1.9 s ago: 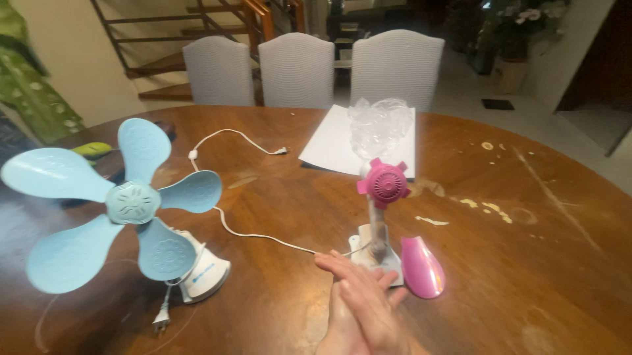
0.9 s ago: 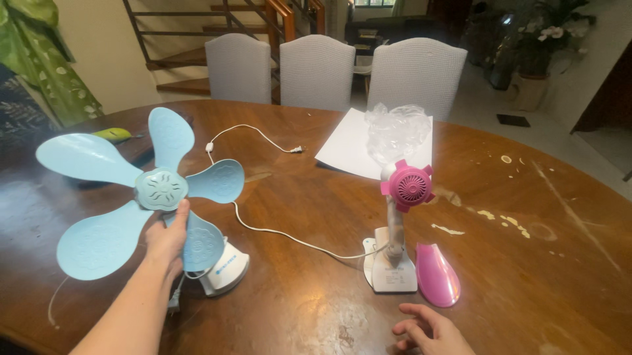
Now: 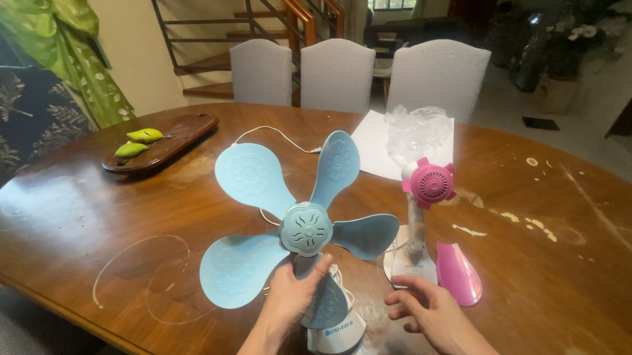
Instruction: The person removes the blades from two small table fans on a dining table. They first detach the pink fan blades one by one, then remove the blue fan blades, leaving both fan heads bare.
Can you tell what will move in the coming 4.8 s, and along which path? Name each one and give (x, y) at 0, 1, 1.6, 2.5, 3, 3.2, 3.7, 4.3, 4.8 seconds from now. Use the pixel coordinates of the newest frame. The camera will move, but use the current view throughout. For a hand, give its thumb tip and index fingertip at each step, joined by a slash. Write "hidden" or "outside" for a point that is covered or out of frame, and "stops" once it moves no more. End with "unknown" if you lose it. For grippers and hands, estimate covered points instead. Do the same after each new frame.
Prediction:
light blue table fan: (306, 231) (312, 228) (313, 226) (312, 225) (312, 219) (310, 217) (311, 221) (289, 199) (306, 191)
light blue fan blade: (369, 236) (373, 243) (375, 242) (374, 238) (361, 251) (361, 265) (350, 273) (386, 311) (362, 264)
left hand: (330, 259)/(324, 263) (301, 293)/(282, 286) (303, 295)/(285, 286) (305, 299)/(288, 286) (326, 222)/(278, 204) (339, 221)/(279, 204) (319, 214)/(267, 212) (305, 186)/(256, 195) (314, 174)/(280, 188)
right hand: (399, 294)/(393, 286) (386, 279)/(377, 277) (382, 281)/(374, 278) (382, 281)/(374, 277) (352, 241)/(352, 225) (333, 246)/(330, 238) (347, 266)/(347, 258) (374, 281)/(365, 269) (354, 234)/(347, 230)

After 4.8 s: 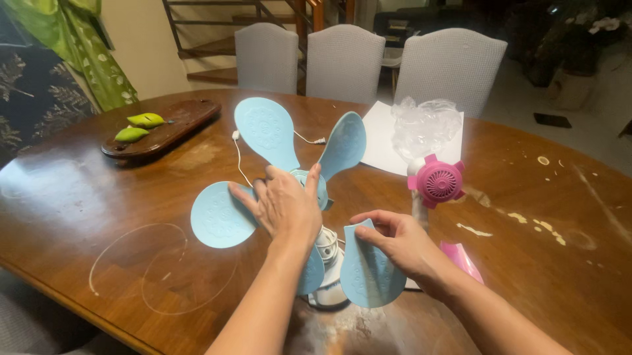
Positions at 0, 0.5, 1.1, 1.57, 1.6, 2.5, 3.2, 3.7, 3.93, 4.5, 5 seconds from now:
light blue table fan: (311, 189) (301, 191) (295, 193) (287, 186) (287, 186) (294, 188) (298, 186) (296, 185) (294, 186) (297, 194) (301, 198)
light blue fan blade: (369, 268) (354, 257) (347, 331) stops
left hand: (318, 168)/(282, 182) (291, 188)/(277, 199) (293, 192)/(268, 198) (313, 186)/(270, 198) (312, 186)/(270, 199) (314, 189)/(274, 205) (317, 191)/(280, 209) (313, 190)/(278, 207) (312, 189)/(276, 207) (297, 174)/(272, 207) (298, 177)/(273, 210)
right hand: (360, 232)/(352, 228) (366, 221)/(356, 216) (352, 235)/(351, 233) (294, 227)/(295, 223) (295, 227)/(296, 224) (298, 233)/(297, 228) (294, 224)/(314, 218) (288, 231)/(311, 224) (288, 229)/(310, 224) (310, 256)/(309, 249) (341, 277)/(338, 274)

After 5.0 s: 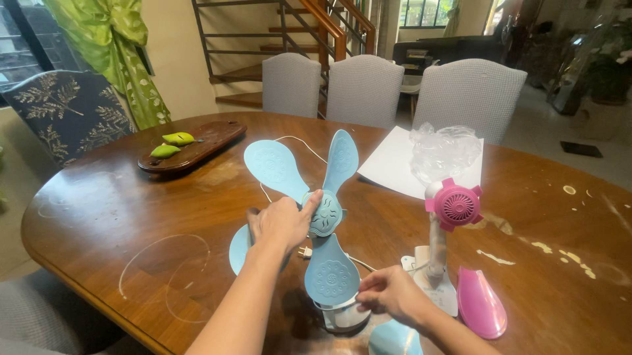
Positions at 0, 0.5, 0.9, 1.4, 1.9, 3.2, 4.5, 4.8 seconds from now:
left hand: (322, 194)/(297, 225) (252, 242)/(252, 243) (305, 275)/(285, 274) (332, 222)/(298, 214) (327, 191)/(302, 217) (283, 223)/(282, 218) (281, 191)/(274, 181) (325, 205)/(314, 182)
right hand: (359, 294)/(356, 291) (352, 223)/(346, 225) (322, 245)/(321, 252) (340, 242)/(338, 240) (324, 248)/(323, 242) (351, 202)/(347, 200) (367, 222)/(362, 210) (357, 206)/(353, 203)

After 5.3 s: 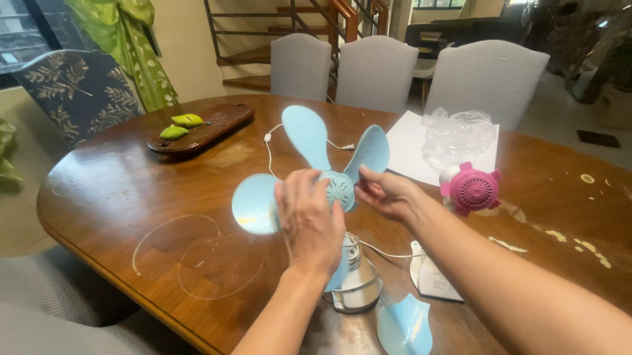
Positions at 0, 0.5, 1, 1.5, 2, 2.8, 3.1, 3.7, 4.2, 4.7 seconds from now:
light blue fan blade: (404, 326) (404, 326) (404, 326) (404, 326) (404, 326) (404, 326) (404, 326) (404, 326) (404, 326) outside
left hand: (338, 204)/(325, 179) (345, 215)/(328, 186) (281, 209)/(240, 210) (307, 214)/(301, 206) (305, 221)/(296, 217) (398, 272)/(406, 259) (391, 236)/(425, 244) (403, 242)/(459, 263) (275, 297)/(276, 282) (304, 310)/(306, 317)
right hand: (363, 170)/(363, 174) (369, 190)/(365, 194) (388, 166)/(398, 131) (375, 189)/(375, 174) (338, 201)/(348, 188) (421, 246)/(387, 239) (415, 285)/(401, 253) (407, 285)/(386, 237) (424, 324)/(453, 318) (410, 325)/(410, 319)

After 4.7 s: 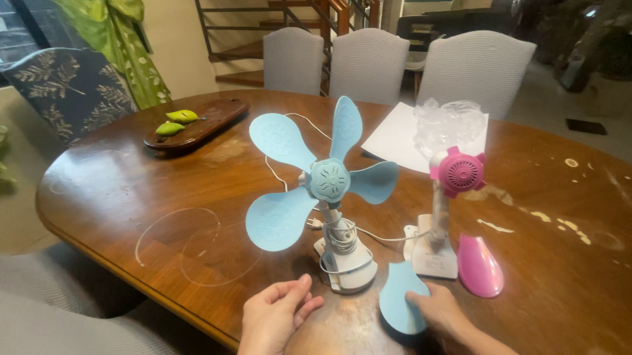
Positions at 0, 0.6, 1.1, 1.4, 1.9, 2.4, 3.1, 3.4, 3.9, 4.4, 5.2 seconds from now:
light blue fan blade: (403, 298) (444, 274) (414, 259) (398, 259) (393, 241) (392, 257) (386, 161) (397, 168) (388, 176) (384, 221) (418, 177)
left hand: (306, 278)/(307, 286) (367, 282)/(355, 269) (373, 289)/(363, 280) (361, 287)/(360, 296) (359, 282)/(358, 295) (332, 212)/(321, 211) (391, 218)/(386, 206) (393, 217)/(390, 212) (340, 274)/(334, 267) (349, 277)/(350, 271) (356, 213)/(374, 228)
right hand: (404, 294)/(405, 289) (401, 268)/(394, 270) (396, 270)/(387, 275) (400, 270)/(385, 283) (400, 269)/(382, 282) (406, 280)/(404, 282) (411, 239)/(403, 224) (412, 242)/(406, 223) (406, 262)/(402, 250) (403, 281)/(396, 270) (424, 224)/(413, 237)

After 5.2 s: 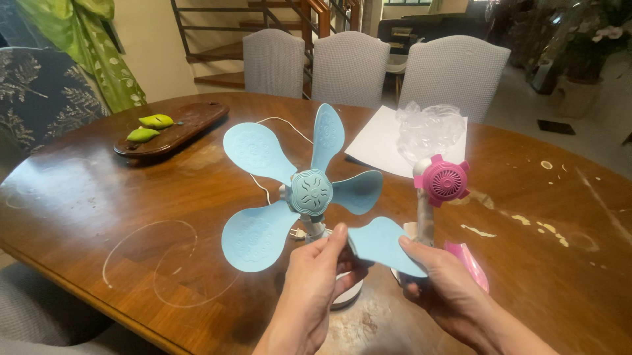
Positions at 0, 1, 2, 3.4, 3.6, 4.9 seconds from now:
light blue fan blade: (385, 245) (385, 232) (374, 255) (370, 254) (367, 236) (354, 176)
left hand: (333, 230)/(354, 245) (298, 208)/(296, 202) (345, 225)/(330, 213) (325, 182)/(288, 173) (320, 190)/(282, 190) (312, 192)/(300, 205)
right hand: (405, 239)/(395, 252) (408, 227)/(397, 231) (386, 249)/(379, 237) (365, 233)/(363, 230) (362, 221)/(361, 216) (348, 170)/(340, 165)

